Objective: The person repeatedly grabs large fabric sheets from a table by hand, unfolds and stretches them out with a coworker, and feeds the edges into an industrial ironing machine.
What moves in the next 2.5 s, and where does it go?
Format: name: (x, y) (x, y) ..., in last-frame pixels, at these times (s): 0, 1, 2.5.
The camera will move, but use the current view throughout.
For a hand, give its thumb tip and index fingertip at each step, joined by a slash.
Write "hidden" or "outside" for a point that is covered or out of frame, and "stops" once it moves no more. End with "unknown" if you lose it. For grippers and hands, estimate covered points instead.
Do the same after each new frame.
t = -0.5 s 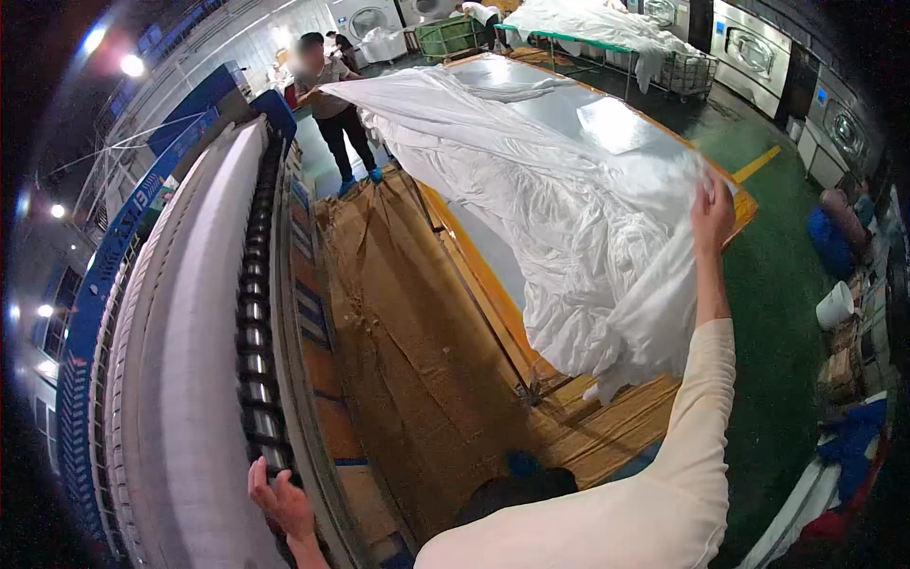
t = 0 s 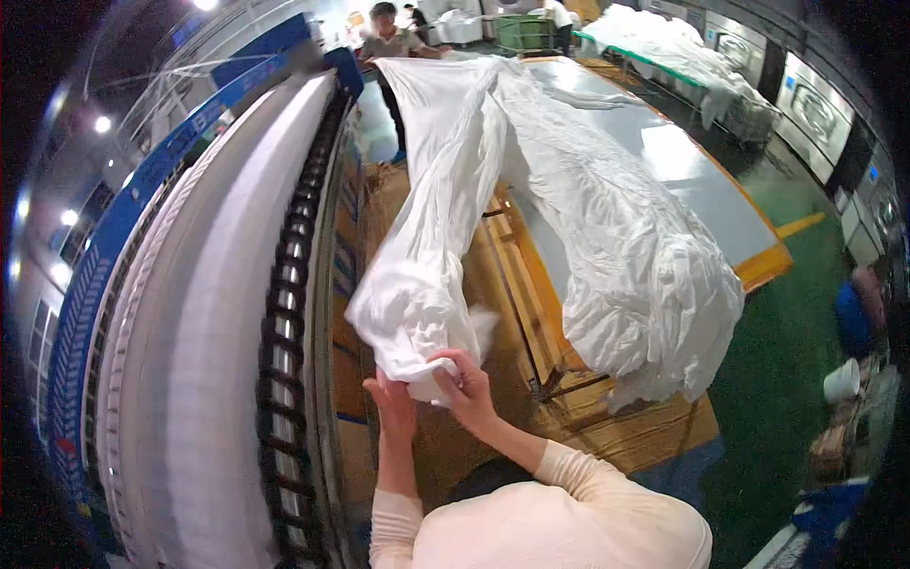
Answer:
large white fabric sheet: (431, 235) (435, 332) (391, 310)
left hand: (373, 374)/(404, 346) (535, 495)/(535, 484) (512, 424)/(500, 413)
right hand: (437, 371)/(436, 358) (475, 429)/(473, 405) (499, 430)/(510, 403)

